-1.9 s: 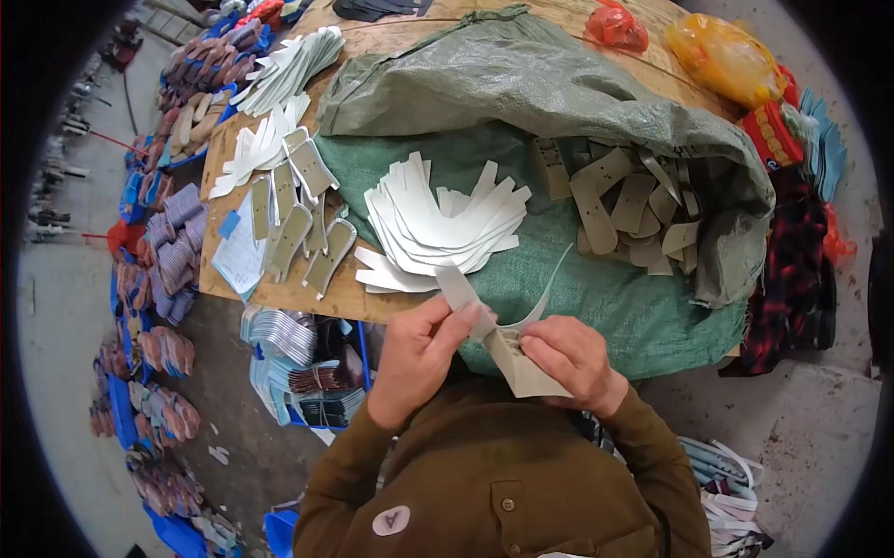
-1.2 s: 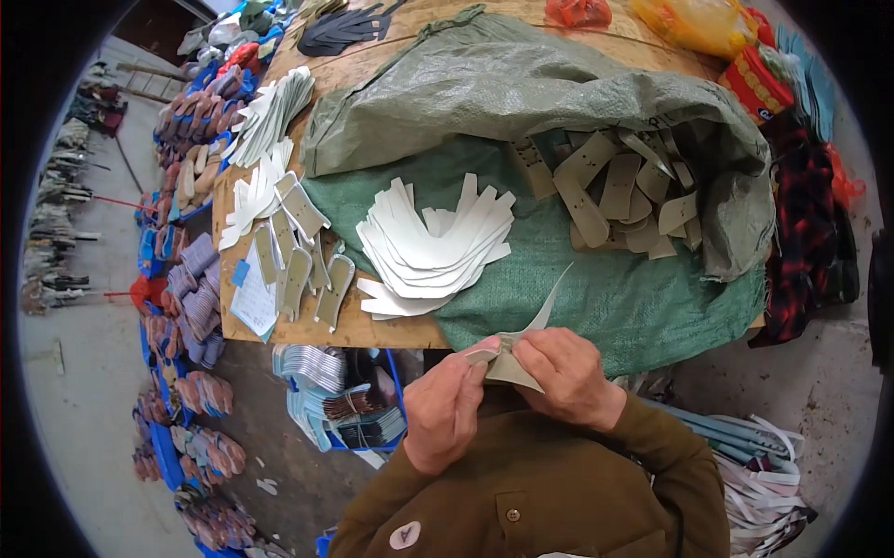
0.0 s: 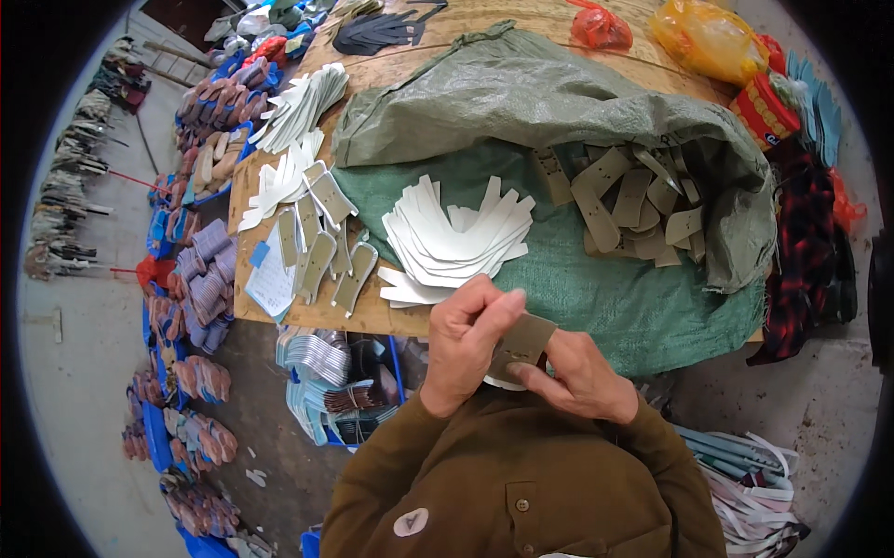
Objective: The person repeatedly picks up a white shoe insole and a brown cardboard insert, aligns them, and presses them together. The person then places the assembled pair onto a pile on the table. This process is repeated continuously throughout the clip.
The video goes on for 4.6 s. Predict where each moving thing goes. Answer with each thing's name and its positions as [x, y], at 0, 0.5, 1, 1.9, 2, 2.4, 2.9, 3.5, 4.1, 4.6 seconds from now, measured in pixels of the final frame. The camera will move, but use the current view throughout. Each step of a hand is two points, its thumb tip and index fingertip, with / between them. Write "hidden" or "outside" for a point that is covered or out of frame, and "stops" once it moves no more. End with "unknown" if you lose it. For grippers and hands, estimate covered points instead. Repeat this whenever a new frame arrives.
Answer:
brown cardboard insert: [520, 347] [531, 338] [512, 357] [538, 330] [540, 328] [526, 322] [537, 321] [538, 316] [542, 378] [530, 350]
white U-shaped insole piece: [497, 379] [513, 376] [527, 301] [550, 310] [552, 311] [535, 349] [531, 325] [535, 313] [540, 408] [533, 380]
left hand: [512, 299]/[512, 321] [515, 350]/[511, 344] [508, 344]/[510, 324] [519, 327]/[519, 312] [517, 324]/[519, 310] [526, 331]/[530, 313] [526, 340]/[514, 332] [529, 330]/[522, 315] [544, 377]/[551, 374] [534, 333]/[527, 332]
right hand: [521, 374]/[517, 341] [531, 363]/[525, 330] [545, 328]/[530, 307] [563, 309]/[544, 305] [572, 311]/[549, 305] [556, 301]/[537, 312] [561, 295]/[543, 301] [595, 303]/[572, 292] [548, 295]/[537, 326] [539, 301]/[545, 321]

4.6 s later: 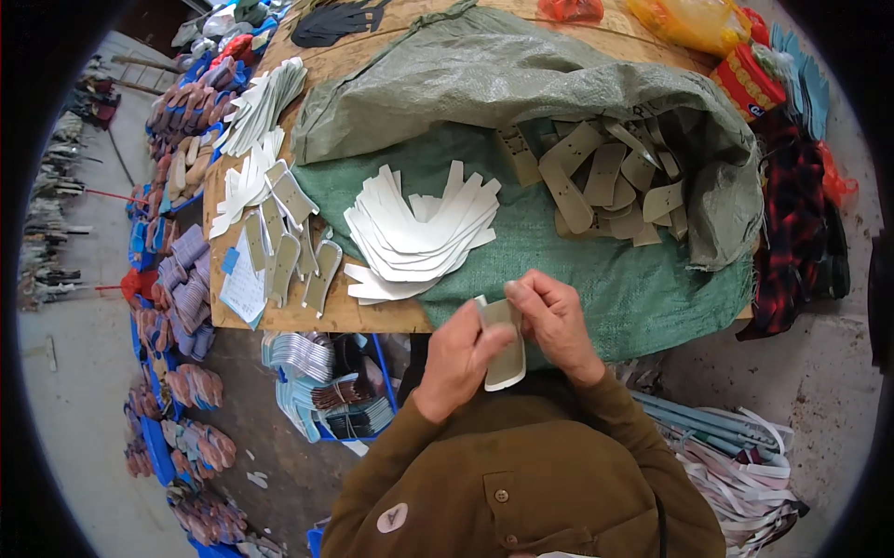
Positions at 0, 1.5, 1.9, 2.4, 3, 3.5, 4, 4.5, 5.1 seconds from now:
brown cardboard insert: [501, 343] [517, 359] [516, 326] [527, 327] [507, 320] [506, 327] [492, 328] [288, 247] [281, 284]
white U-shaped insole piece: [506, 374] [525, 375] [522, 320] [523, 316] [513, 317] [495, 313] [481, 314] [285, 237] [280, 275]
left hand: [504, 325]/[498, 323] [504, 350]/[500, 358] [499, 327]/[500, 335] [514, 333]/[506, 345] [471, 320]/[511, 352] [510, 342]/[530, 342] [480, 336]/[511, 348] [304, 264]/[278, 247] [414, 273]/[440, 251]
right hand: [506, 291]/[515, 311] [524, 319]/[529, 324] [534, 287]/[536, 298] [540, 258]/[527, 285] [542, 270]/[500, 254] [508, 286]/[509, 290] [504, 298]/[488, 274] [446, 251]/[440, 231] [441, 243]/[436, 230]

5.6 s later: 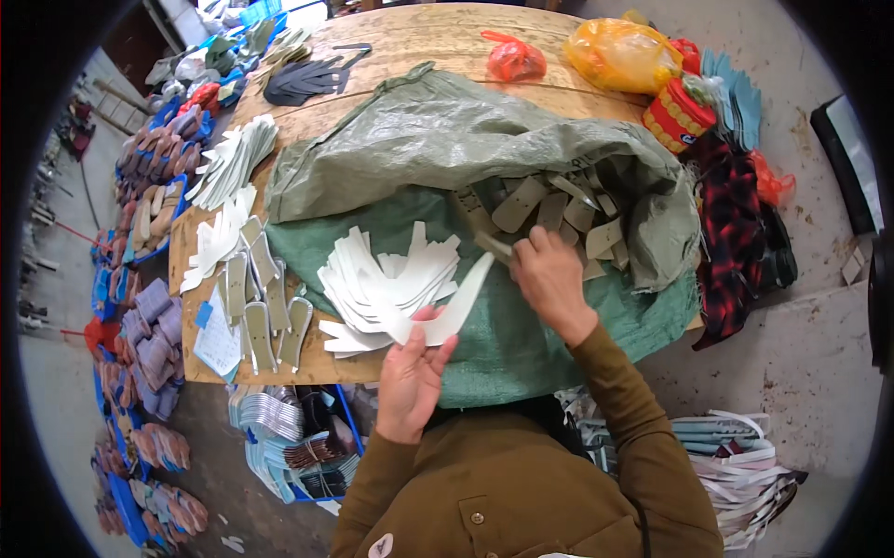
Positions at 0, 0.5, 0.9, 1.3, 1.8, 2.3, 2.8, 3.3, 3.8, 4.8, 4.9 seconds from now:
brown cardboard insert: [508, 252] [498, 331] [495, 336] [495, 346] [482, 376] [474, 365] [475, 366] [469, 369] [466, 355] [456, 364] [458, 361]
white U-shaped insole piece: [439, 326] [444, 343] [445, 348] [449, 346] [461, 351] [468, 349] [457, 401] [454, 405] [472, 330] [454, 345] [454, 344]
left hand: [412, 329]/[430, 311] [438, 343]/[466, 327] [441, 346]/[467, 329] [442, 345]/[474, 331] [445, 360]/[443, 354] [449, 375]/[454, 353] [454, 360]/[466, 350] [455, 322]/[458, 341] [461, 368]/[461, 345] [439, 368]/[437, 354] [439, 364]/[437, 349]
right hand: [518, 258]/[526, 247] [492, 351]/[491, 321] [489, 356]/[483, 328] [494, 361]/[489, 338] [496, 377]/[487, 361] [487, 373]/[483, 354] [472, 390]/[463, 355] [470, 390]/[460, 358] [466, 373]/[464, 352] [463, 345]/[455, 339] [469, 342]/[458, 337]

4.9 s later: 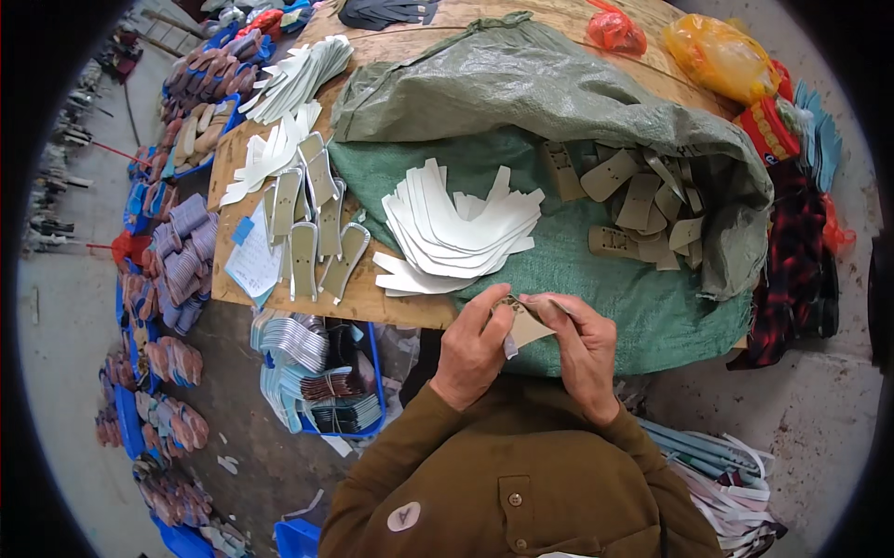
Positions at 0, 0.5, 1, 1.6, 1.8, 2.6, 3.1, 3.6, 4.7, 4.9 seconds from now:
brown cardboard insert: [525, 324] [509, 305] [527, 369] [502, 322] [542, 332] [543, 360] [565, 334] [545, 312] [521, 338] [490, 324]
white U-shaped insole piece: [529, 304] [513, 300] [528, 402] [512, 357] [549, 351] [546, 376] [567, 321] [555, 308] [515, 318] [490, 298]
left hand: [503, 322]/[508, 306] [501, 321]/[501, 299] [540, 365]/[551, 359] [482, 297]/[505, 313] [500, 316]/[506, 301] [519, 344]/[517, 365] [541, 340]/[548, 356] [523, 319]/[534, 338] [514, 330]/[544, 349] [469, 314]/[504, 332]
right hand: [546, 306]/[534, 298] [593, 282]/[564, 276] [548, 317]/[549, 332] [513, 323]/[521, 325] [555, 324]/[556, 322] [572, 323]/[563, 333] [594, 275]/[579, 298] [557, 301]/[567, 253] [541, 316]/[528, 288] [510, 339]/[508, 279]

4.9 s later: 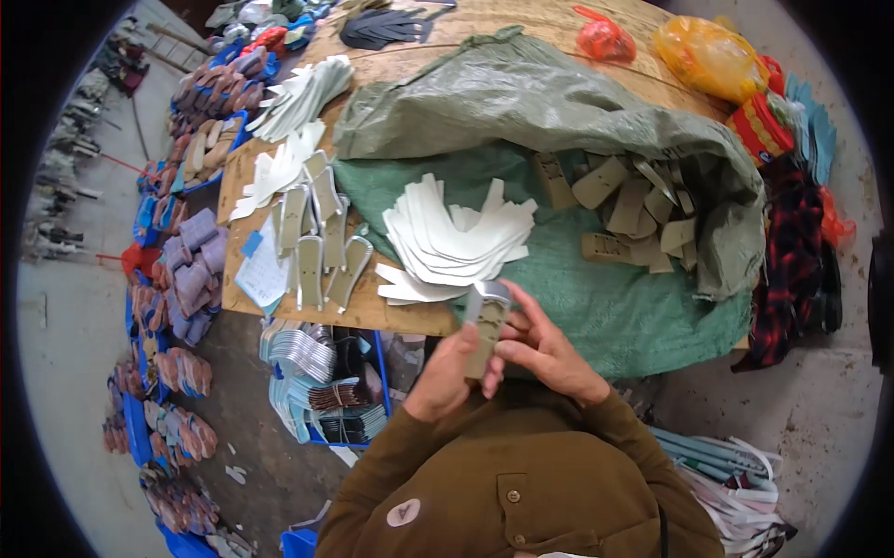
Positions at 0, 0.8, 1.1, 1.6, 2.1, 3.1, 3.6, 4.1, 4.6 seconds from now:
brown cardboard insert: [485, 329] [294, 222] stops
white U-shaped insole piece: [483, 304] [296, 213] stops
brown cardboard insert: [553, 180] [553, 180] [553, 180] [538, 173] [567, 167] [595, 290] [657, 302] [564, 306] [563, 305]
white U-shaped insole piece: hidden [454, 241] [460, 241] [471, 229] [478, 237] [495, 244] [526, 311] [513, 312] [514, 310]
left hand: [463, 319]/[498, 336] [456, 279]/[444, 255] [465, 286]/[468, 270] [462, 227]/[485, 218] [468, 232]/[485, 218] [491, 239]/[506, 219] [507, 298]/[534, 287] [506, 304]/[540, 295] [508, 302]/[541, 293]
right hand: [503, 343]/[500, 285] [471, 252]/[469, 246] [482, 252]/[477, 240] [524, 169]/[541, 158] [555, 160]/[562, 149] [606, 319]/[623, 289] [646, 318]/[650, 293] [554, 327]/[568, 291] [552, 327]/[570, 290]

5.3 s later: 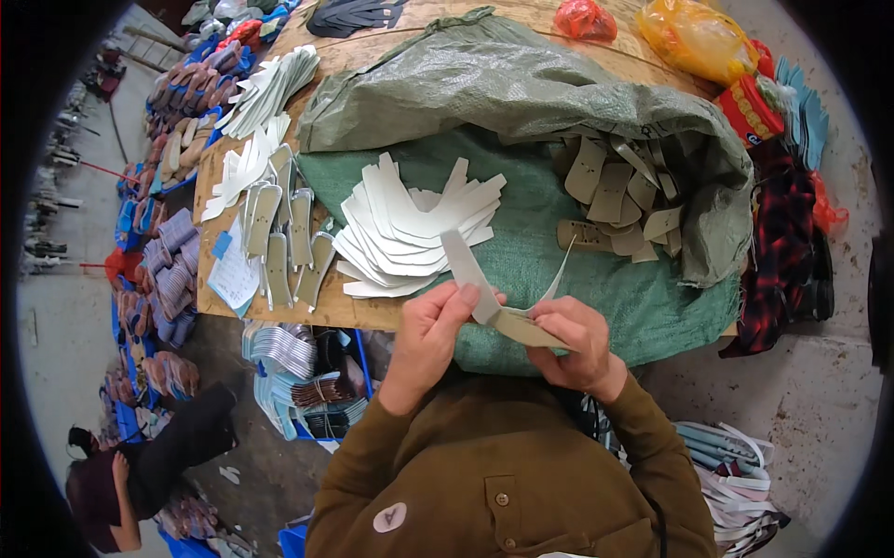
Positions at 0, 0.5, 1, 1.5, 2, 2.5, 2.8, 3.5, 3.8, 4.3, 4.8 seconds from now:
brown cardboard insert: [528, 329] [516, 339] [500, 328] [507, 326] [498, 342] [507, 322] [500, 323] [475, 355] [482, 341] [493, 333] [485, 319]
white U-shaped insole piece: [487, 307] [487, 310] [478, 316] [484, 313] [474, 374] [477, 361] [478, 323] [487, 306] [500, 309] [509, 313] [497, 350]
left hand: [466, 288]/[491, 287] [478, 317]/[479, 312] [468, 330]/[473, 313] [478, 330]/[490, 312] [493, 305]/[496, 311] [475, 314]/[486, 337] [501, 343]/[504, 332] [469, 337]/[485, 311] [466, 325]/[485, 296] [477, 322]/[494, 290] [496, 330]/[487, 279]
right hand: [526, 339]/[540, 318] [525, 341]/[525, 327] [513, 338]/[515, 321] [511, 344]/[511, 316] [495, 366]/[498, 322] [505, 349]/[500, 296] [501, 351]/[501, 307] [494, 308]/[483, 292] [492, 314]/[483, 306] [527, 317]/[505, 312] [519, 303]/[498, 308]

